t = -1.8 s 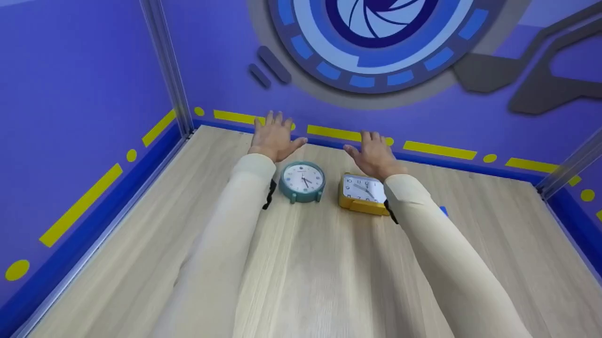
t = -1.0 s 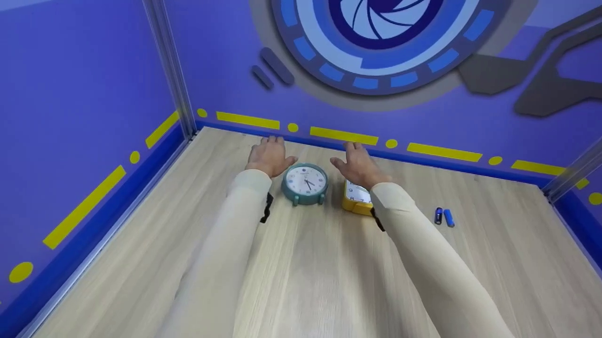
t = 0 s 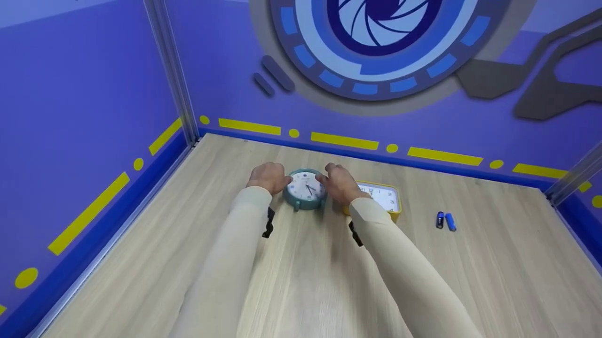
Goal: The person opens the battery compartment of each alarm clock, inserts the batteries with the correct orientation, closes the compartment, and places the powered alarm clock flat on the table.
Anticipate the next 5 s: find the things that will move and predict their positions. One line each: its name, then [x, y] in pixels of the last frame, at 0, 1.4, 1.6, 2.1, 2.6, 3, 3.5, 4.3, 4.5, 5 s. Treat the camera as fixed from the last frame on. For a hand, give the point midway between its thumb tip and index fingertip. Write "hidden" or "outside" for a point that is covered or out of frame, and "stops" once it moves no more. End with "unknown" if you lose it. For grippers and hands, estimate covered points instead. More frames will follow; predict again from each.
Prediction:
round teal alarm clock: [305, 189] [304, 189] [304, 189] [302, 191] [302, 192] [302, 194] [301, 197] [303, 205] [304, 208] [307, 213]
left hand: [288, 187] [291, 187] [291, 185] [290, 185] [289, 188] [290, 189] [288, 193] [287, 203] [288, 205] [291, 210]
right hand: [324, 176] [325, 187] [326, 187] [324, 190] [324, 193] [324, 194] [322, 195] [324, 202] [325, 205] [328, 212]

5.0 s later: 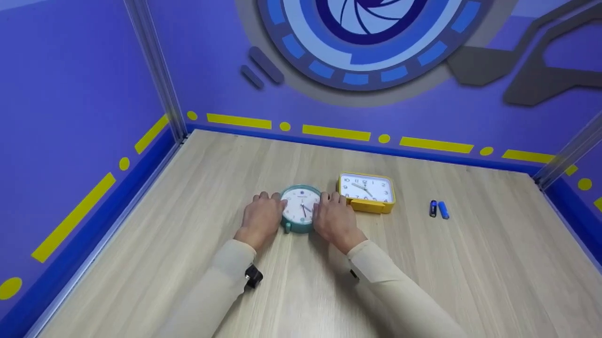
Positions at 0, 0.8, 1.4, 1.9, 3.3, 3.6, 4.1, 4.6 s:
round teal alarm clock: [301, 207] [307, 218] [313, 226] [318, 232] [340, 245] [343, 249] stops
left hand: [285, 205] [291, 213] [297, 220] [301, 227] [319, 240] [322, 242] stops
right hand: [323, 205] [330, 217] [337, 225] [342, 232] [364, 245] [367, 247] stops

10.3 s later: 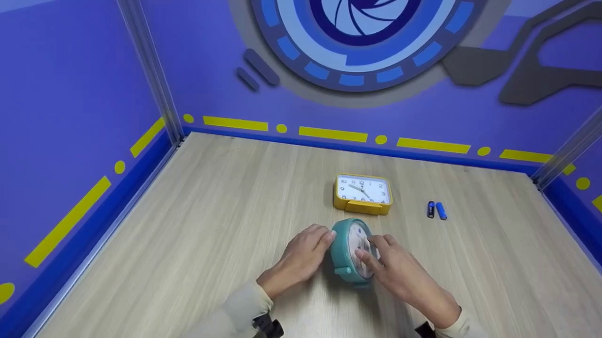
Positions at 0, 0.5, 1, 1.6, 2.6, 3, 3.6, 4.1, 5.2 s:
round teal alarm clock: [354, 252] [355, 251] [356, 251] [359, 249] [357, 247] [357, 245] [359, 244] [363, 244] [362, 249]
left hand: [338, 240] [342, 241] [345, 241] [350, 242] [344, 249] [343, 248] [344, 250] [345, 251] [343, 258]
right hand: [364, 250] [365, 244] [366, 241] [365, 238] [367, 231] [365, 234] [364, 237] [375, 234] [381, 244]

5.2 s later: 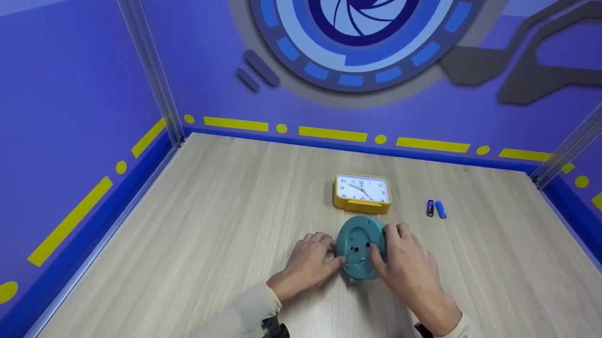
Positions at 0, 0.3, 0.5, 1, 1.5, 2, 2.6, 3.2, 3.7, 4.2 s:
right hand: [380, 242] [380, 244] [380, 245] [384, 247] [385, 247] [383, 252] [382, 258] [382, 260] [381, 259] [374, 255]

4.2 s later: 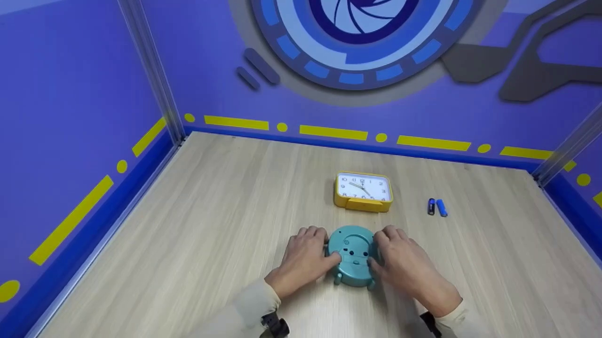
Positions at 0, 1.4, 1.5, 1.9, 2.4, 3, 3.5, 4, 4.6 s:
right hand: [375, 254] [363, 263] [365, 265] [366, 267] [366, 265] [363, 263] [361, 263] [362, 268] [359, 263]

